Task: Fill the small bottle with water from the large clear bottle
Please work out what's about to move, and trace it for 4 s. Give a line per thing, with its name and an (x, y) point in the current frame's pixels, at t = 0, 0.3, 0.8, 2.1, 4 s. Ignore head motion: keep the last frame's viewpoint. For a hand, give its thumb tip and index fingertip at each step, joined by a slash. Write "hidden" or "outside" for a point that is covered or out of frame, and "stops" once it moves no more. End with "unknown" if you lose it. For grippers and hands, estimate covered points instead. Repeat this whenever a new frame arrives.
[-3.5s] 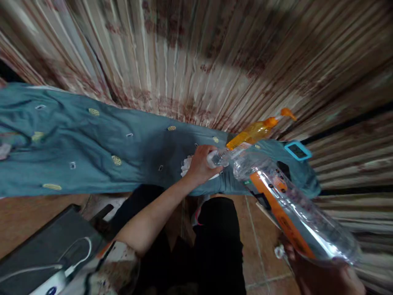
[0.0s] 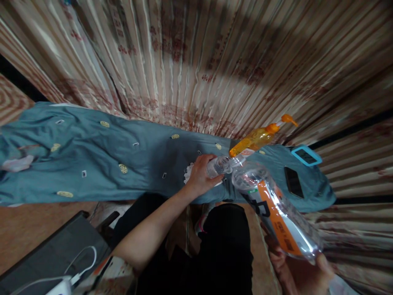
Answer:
large clear bottle with orange label: (280, 213) (280, 213) (283, 213) (286, 215) (293, 223)
right hand: (313, 252)/(290, 228) (315, 255)/(290, 226) (321, 264)/(297, 225) (321, 272)/(297, 236) (332, 290)/(300, 248)

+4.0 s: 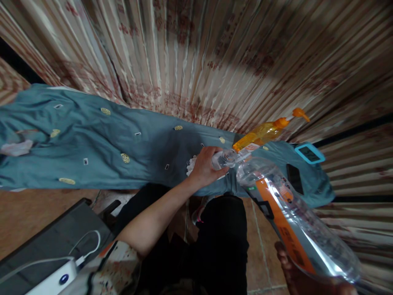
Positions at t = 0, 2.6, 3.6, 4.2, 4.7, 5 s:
right hand: (331, 281)/(300, 241) (340, 263)/(305, 244) (355, 281)/(310, 241) (362, 285)/(310, 242) (366, 291)/(312, 241) (356, 293)/(310, 238)

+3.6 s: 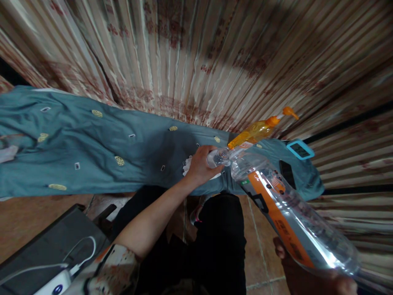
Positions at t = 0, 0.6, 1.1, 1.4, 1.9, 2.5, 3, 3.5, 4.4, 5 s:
large clear bottle with orange label: (293, 215) (291, 213) (292, 213) (289, 213) (289, 211) (287, 210) (286, 212) (286, 207) (287, 210) (287, 214)
right hand: (342, 267)/(301, 233) (348, 270)/(302, 234) (351, 275)/(304, 233) (342, 277)/(301, 230) (336, 277)/(313, 227) (331, 272)/(315, 223) (338, 280)/(303, 229) (334, 278)/(298, 236) (332, 279)/(294, 234) (342, 286)/(309, 230)

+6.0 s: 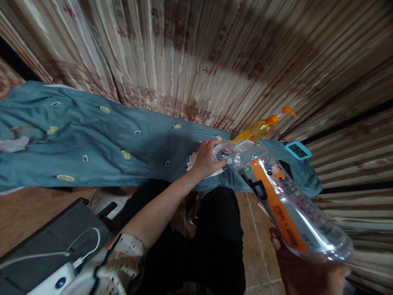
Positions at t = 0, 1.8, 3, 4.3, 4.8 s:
large clear bottle with orange label: (290, 202) hidden (291, 201) hidden (275, 210)

